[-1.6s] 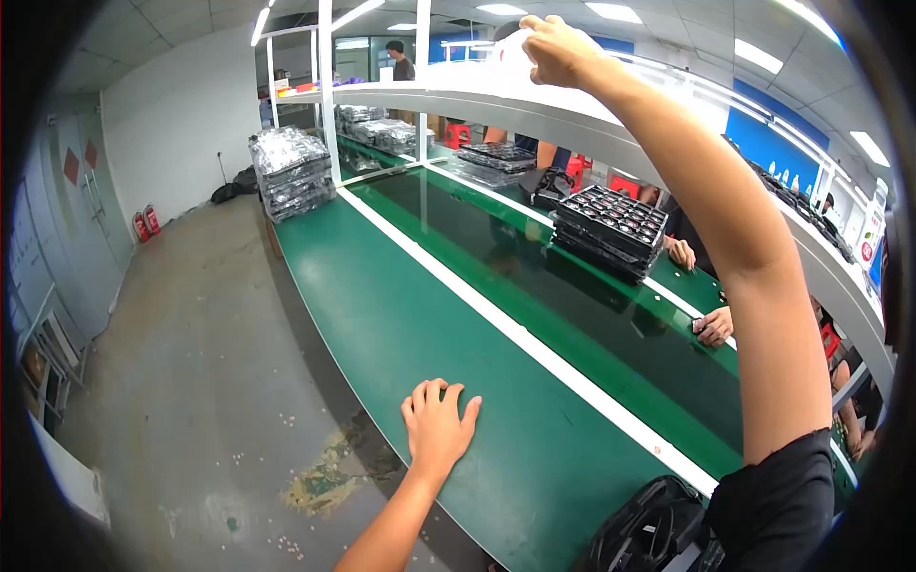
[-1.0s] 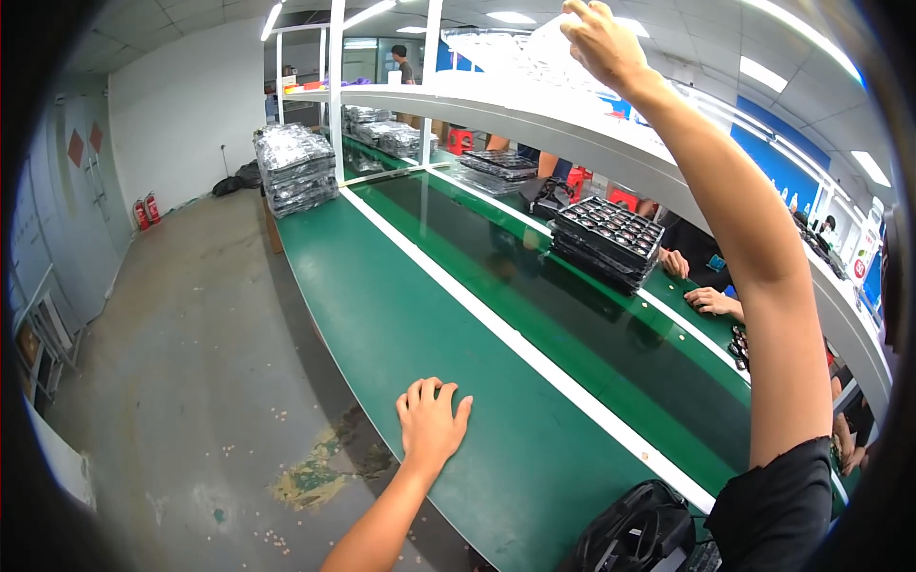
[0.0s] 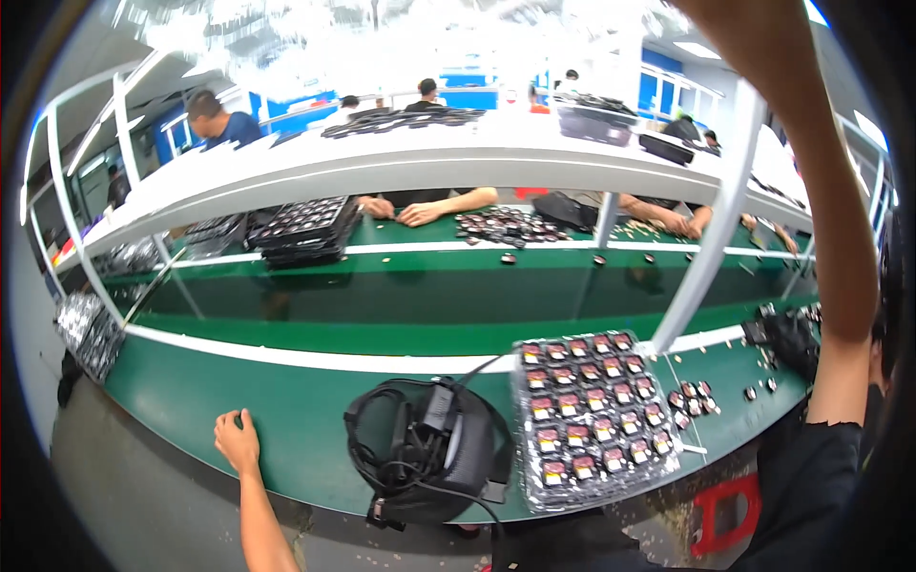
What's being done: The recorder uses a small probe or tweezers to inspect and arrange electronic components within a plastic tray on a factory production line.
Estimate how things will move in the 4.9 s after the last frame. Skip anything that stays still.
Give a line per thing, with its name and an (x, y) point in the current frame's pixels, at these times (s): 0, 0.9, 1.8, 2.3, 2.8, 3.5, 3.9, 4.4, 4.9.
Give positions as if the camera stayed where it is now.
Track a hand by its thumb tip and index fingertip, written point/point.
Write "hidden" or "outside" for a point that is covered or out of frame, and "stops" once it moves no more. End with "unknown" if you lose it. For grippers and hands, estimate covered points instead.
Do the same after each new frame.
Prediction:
clear plastic tray: (386, 36) (578, 379) (605, 261) (676, 329) (588, 407) (580, 408) (591, 398) (591, 398) hidden
water bottle with red label: hidden (712, 336) (700, 381) (804, 327) (832, 352) (782, 310) (685, 257) (244, 128) hidden
left hand: (244, 414)/(237, 414) (629, 453)/(597, 401) (636, 437)/(614, 393) (616, 406)/(640, 393) (539, 392)/(549, 388) (579, 499)/(566, 467) (342, 404)/(328, 399) (266, 416)/(252, 411) (274, 426)/(259, 418)
right hand: outside (741, 397)/(751, 417) (736, 425)/(758, 431) (773, 398)/(784, 359) (817, 389)/(822, 363) (766, 384)/(772, 353) (712, 359)/(721, 272) (244, 142)/(248, 112) (156, 144)/(171, 117)

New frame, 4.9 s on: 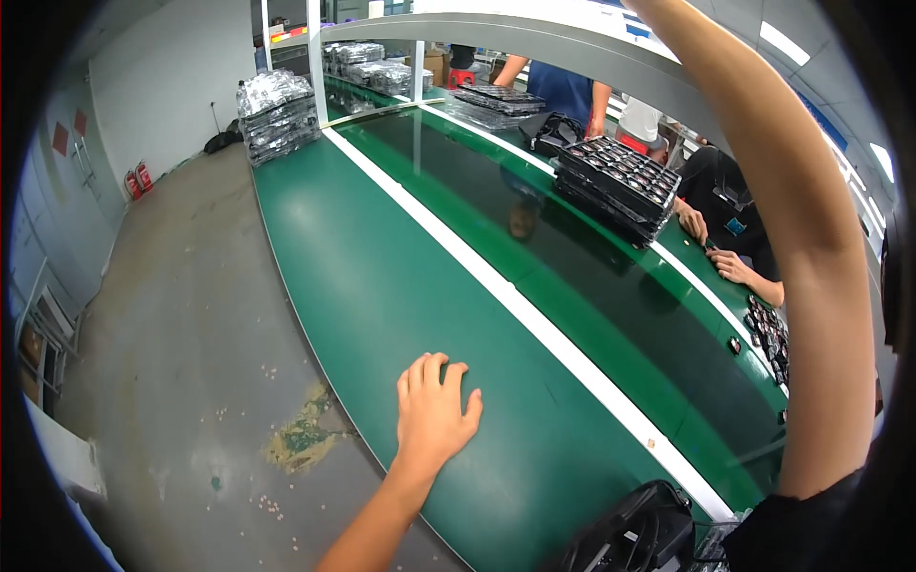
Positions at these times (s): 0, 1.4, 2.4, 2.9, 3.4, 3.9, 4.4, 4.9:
left hand: (473, 393)/(461, 369) (441, 349)/(436, 338) outside/(415, 568) unknown

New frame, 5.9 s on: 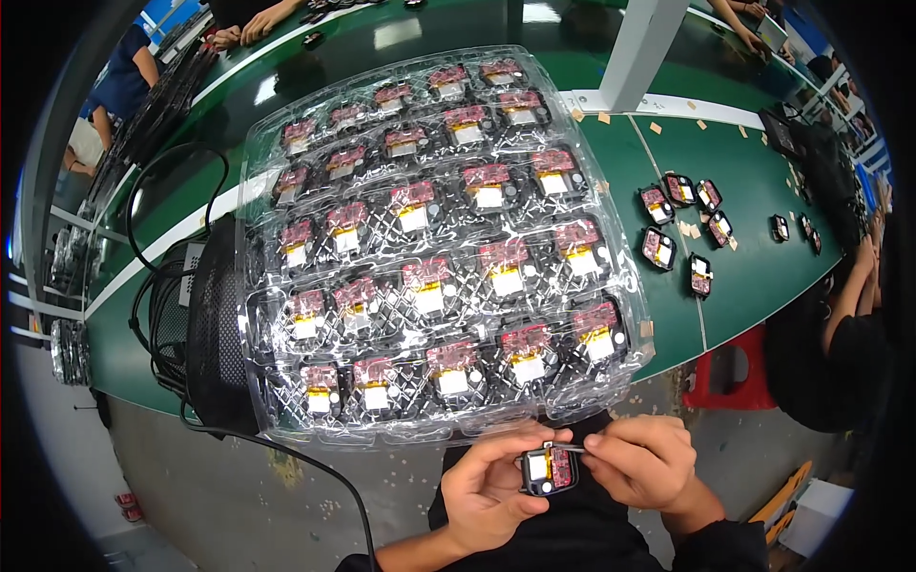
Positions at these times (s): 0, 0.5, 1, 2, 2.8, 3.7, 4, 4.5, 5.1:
metal tweezers: (570, 448) (569, 449) (570, 450) (562, 454) (562, 454) (618, 449) (619, 412) (641, 385) (648, 376)
black smartwatch case with red circuit board: (550, 469) (545, 470) (548, 471) (530, 474) (535, 476) (505, 528) (286, 474) (315, 391) (323, 382)
left hand: (539, 515)/(531, 435) (543, 509)/(533, 433) (550, 517)/(538, 438) (532, 504)/(527, 428) (539, 506)/(530, 430) (510, 566)/(486, 502) (363, 492)/(274, 488) (360, 413)/(337, 403) (386, 420)/(336, 387)
right hand: (584, 453)/(586, 440) (597, 448)/(588, 437) (592, 454)/(588, 439) (586, 451)/(580, 440) (587, 455)/(579, 442) (607, 448)/(610, 428) (611, 379)/(617, 359) (637, 368)/(640, 333) (642, 371)/(637, 331)

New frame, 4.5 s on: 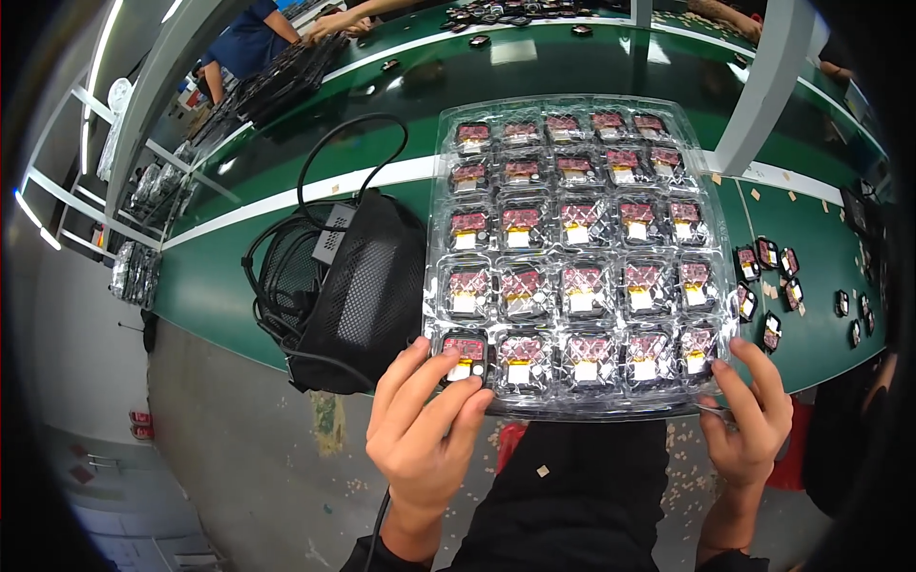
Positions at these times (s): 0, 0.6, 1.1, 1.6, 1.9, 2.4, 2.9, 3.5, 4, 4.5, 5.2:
metal tweezers: (713, 410) (720, 403) hidden hidden hidden (765, 369) (674, 500) (636, 454) (648, 456) (641, 452) (638, 451)
black smartwatch case with red circuit board: (462, 359) (464, 355) (472, 355) (476, 347) (462, 354) (471, 347) stops
black smartwatch case with red circuit board: (770, 332) (770, 332) (770, 332) (770, 332) (770, 332) (765, 347) (647, 473) (619, 463) (616, 478) stops
left hand: (487, 389)/(469, 377) (501, 402)/(466, 363) (514, 411)/(475, 364) (512, 402)/(475, 354) (507, 408)/(462, 356) (610, 520)/(614, 509) (641, 507)/(649, 436) (613, 498)/(608, 436) (613, 515)/(614, 456) (611, 512)/(616, 461) (610, 507)/(613, 461)
right hand: (710, 398)/(722, 364) (714, 401)/(720, 362) (721, 393)/(738, 376) (717, 383)/(732, 368) (725, 389)/(743, 362) (753, 364)/(772, 355) (629, 509)/(672, 477) (643, 462)/(657, 451) (624, 491)/(630, 455) (625, 481)/(611, 462) (619, 474)/(607, 461)

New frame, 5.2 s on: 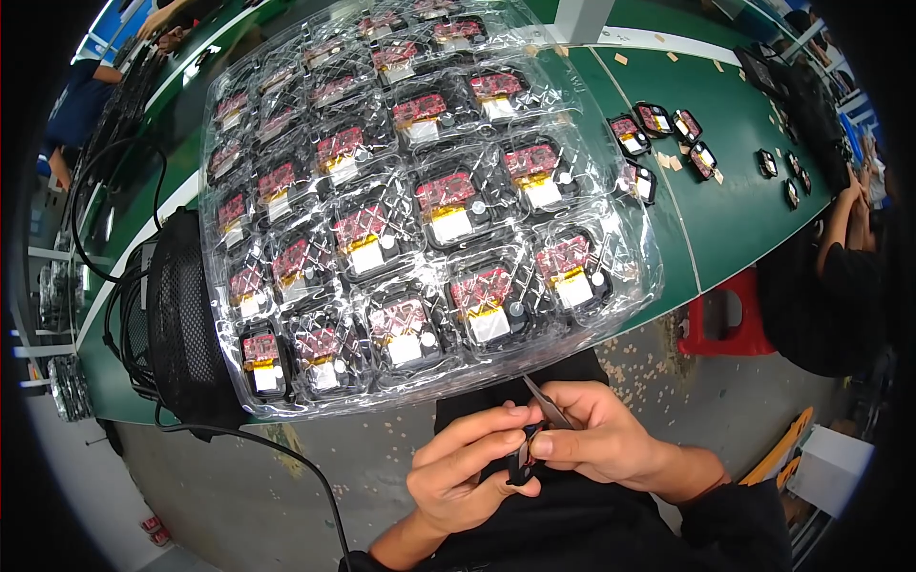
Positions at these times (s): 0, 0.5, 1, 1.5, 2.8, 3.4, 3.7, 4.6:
metal tweezers: (551, 405) (569, 417) (532, 429) (538, 426) (537, 417) (669, 234) (681, 254) (723, 353)
black smartwatch case with red circuit board: (525, 453) (507, 461) (516, 451) (521, 450) (524, 440) (393, 457) (331, 355) (338, 339)
black smartwatch case with red circuit board: (637, 182) (637, 182) (637, 182) (637, 182) (637, 182) (637, 182) (637, 182) (701, 313)
left hand: (538, 481)/(518, 429) (526, 503)/(480, 433) (529, 490)/(488, 419) (534, 487)/(495, 416) (538, 473)/(501, 409) (454, 489)/(372, 492) (373, 389)/(321, 404) (548, 517)/(524, 497)
right hand: (534, 440)/(516, 425) (547, 440)/(546, 396) (550, 430)/(555, 411) (545, 431)/(551, 410) (552, 424)/(555, 410) (659, 238)/(671, 201) (650, 234)/(657, 200) (665, 349)/(722, 319)

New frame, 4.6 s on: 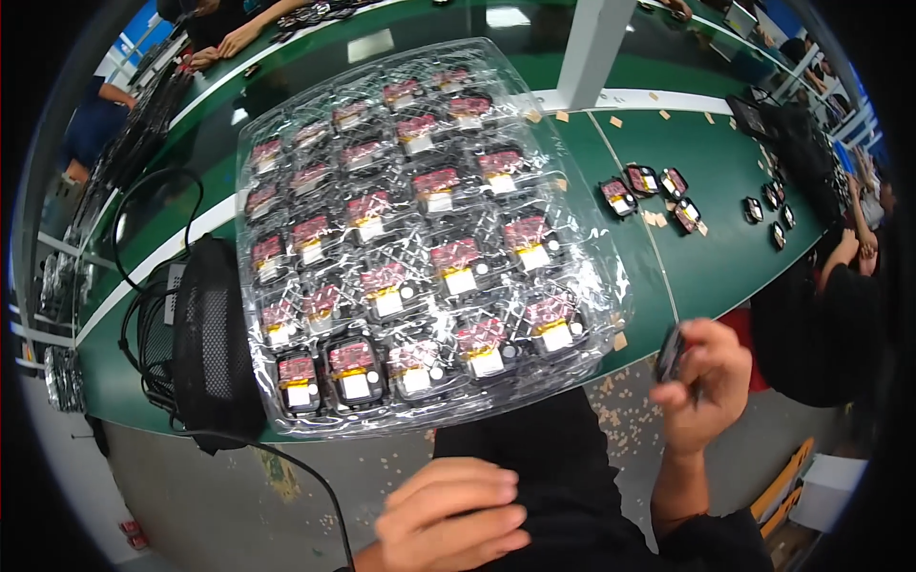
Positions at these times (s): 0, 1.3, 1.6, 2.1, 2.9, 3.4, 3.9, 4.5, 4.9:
metal tweezers: (697, 389) (547, 447) (547, 446) (546, 445) (623, 426) hidden hidden (608, 507) (566, 448)
black smartwatch case with red circuit board: (670, 355) (527, 466) (528, 464) (526, 464) (516, 498) (434, 359) (426, 352) stops
black smartwatch case with red circuit board: (617, 197) (617, 197) (617, 197) (617, 197) (617, 197) (617, 197) (635, 263) (563, 471) (522, 453)
left hand: (536, 530)/(515, 512) (531, 505)/(515, 439) (532, 502)/(514, 439) (532, 498)/(515, 435) (541, 522)/(505, 496) (469, 407)/(438, 390) (470, 426)/(440, 396) (537, 471)/(579, 456) (528, 483)/(529, 422)
right hand: (644, 387)/(697, 359) (561, 448)/(562, 435) (557, 451)/(557, 435) (559, 451)/(559, 432) (609, 426)/(616, 408) (631, 261)/(643, 220) (634, 285)/(656, 279) (586, 470)/(600, 470) (561, 460)/(568, 432)

